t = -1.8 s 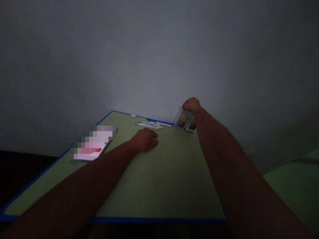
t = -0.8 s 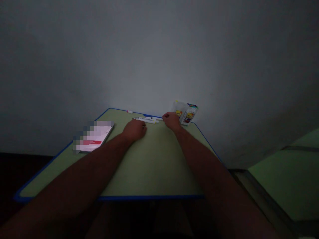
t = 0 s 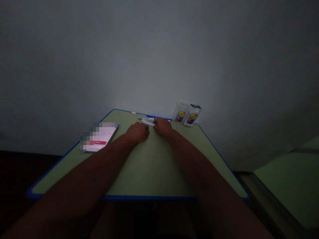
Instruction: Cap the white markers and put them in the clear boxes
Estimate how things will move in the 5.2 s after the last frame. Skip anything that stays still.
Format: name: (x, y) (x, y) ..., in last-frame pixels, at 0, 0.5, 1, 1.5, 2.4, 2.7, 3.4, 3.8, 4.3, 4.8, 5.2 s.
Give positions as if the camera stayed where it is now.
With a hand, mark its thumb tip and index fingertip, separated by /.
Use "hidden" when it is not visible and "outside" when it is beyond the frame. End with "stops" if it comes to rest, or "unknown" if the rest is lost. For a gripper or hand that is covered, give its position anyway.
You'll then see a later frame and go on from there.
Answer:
white marker with yellow end: (149, 123) (162, 124) (171, 128) (173, 128) (173, 127) (169, 128) (168, 128) (167, 129) (166, 130) (168, 128) (168, 127)
white and yellow marker cap: hidden hidden (159, 122) (158, 121) (151, 128) (149, 130) (146, 127) stops
left hand: (148, 131)/(146, 132) (150, 131)/(147, 132) (148, 131)/(146, 130) (153, 127)/(154, 122) (152, 128)/(150, 128) (148, 131)/(147, 131) (145, 130)/(147, 127) stops
right hand: (155, 126)/(153, 123) (166, 129)/(164, 128) (176, 134)/(175, 130) (177, 134)/(176, 130) (175, 131)/(175, 128) (173, 131)/(171, 129) stops

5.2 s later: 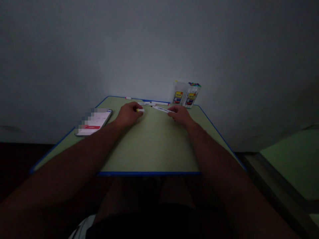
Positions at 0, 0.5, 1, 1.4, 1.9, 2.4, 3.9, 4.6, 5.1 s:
white marker with yellow end: (163, 110) (165, 108) (168, 105) (168, 105) (167, 106) (166, 106) (161, 109) stops
right hand: (168, 114)/(167, 111) (169, 110)/(168, 109) (169, 106)/(170, 104) (169, 105)/(168, 103) (167, 107)/(167, 104) (166, 108)/(166, 104) (164, 110)/(167, 108) (162, 111)/(165, 109) (162, 112)/(165, 109)

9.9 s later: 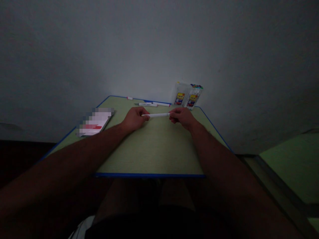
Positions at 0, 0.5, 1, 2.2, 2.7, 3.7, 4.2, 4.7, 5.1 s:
white marker with yellow end: (159, 115) (161, 115) (162, 111) (188, 88) (195, 75) (181, 92) (180, 91) (179, 91) hidden
white and yellow marker cap: (146, 116) (147, 115) (148, 114) (174, 89) (182, 81) hidden hidden hidden hidden
left hand: (149, 117)/(148, 118) (150, 116)/(150, 116) (148, 117)/(151, 111) (153, 123)/(152, 117) stops
right hand: (168, 115)/(169, 115) (169, 114)/(170, 114) (172, 109)/(173, 110) (202, 86)/(203, 86) (209, 67)/(211, 66) (186, 82)/(186, 81) (183, 85)/(183, 84) (183, 85)/(181, 83) (185, 82)/(183, 80)

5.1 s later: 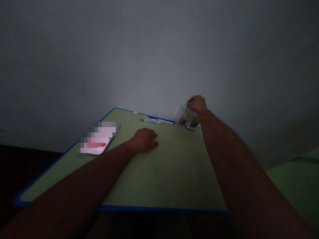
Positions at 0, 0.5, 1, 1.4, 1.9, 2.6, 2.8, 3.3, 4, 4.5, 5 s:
white marker with gray-green tip: (151, 120) (151, 120) (150, 121) (150, 121) (151, 125) (168, 131) (173, 134) (177, 133) (175, 134) stops
left hand: (157, 143)/(157, 135) (155, 139)/(152, 132) (155, 139)/(150, 133) (155, 139)/(150, 134) (155, 139)/(150, 134) (154, 138)/(149, 131) (153, 138)/(148, 130) (152, 137)/(147, 130) (152, 126)/(153, 120) (151, 123)/(153, 121) (150, 123)/(152, 120)
right hand: (189, 104)/(188, 102) (169, 118)/(168, 118) (158, 125)/(155, 120) (157, 125)/(155, 120) (157, 127)/(157, 126) (171, 135)/(170, 137) (172, 136)/(172, 139) (172, 132)/(175, 135) (170, 134)/(172, 135) stops

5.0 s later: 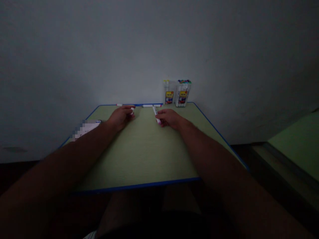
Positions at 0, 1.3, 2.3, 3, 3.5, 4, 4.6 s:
white marker with gray-green tip: (156, 115) (155, 113) (150, 116) (149, 118) stops
white marker cap: (132, 111) (132, 118) (133, 119) (136, 120) stops
left hand: (133, 111)/(135, 107) (132, 120)/(130, 117) (133, 119)/(130, 118) (136, 122)/(134, 120) stops

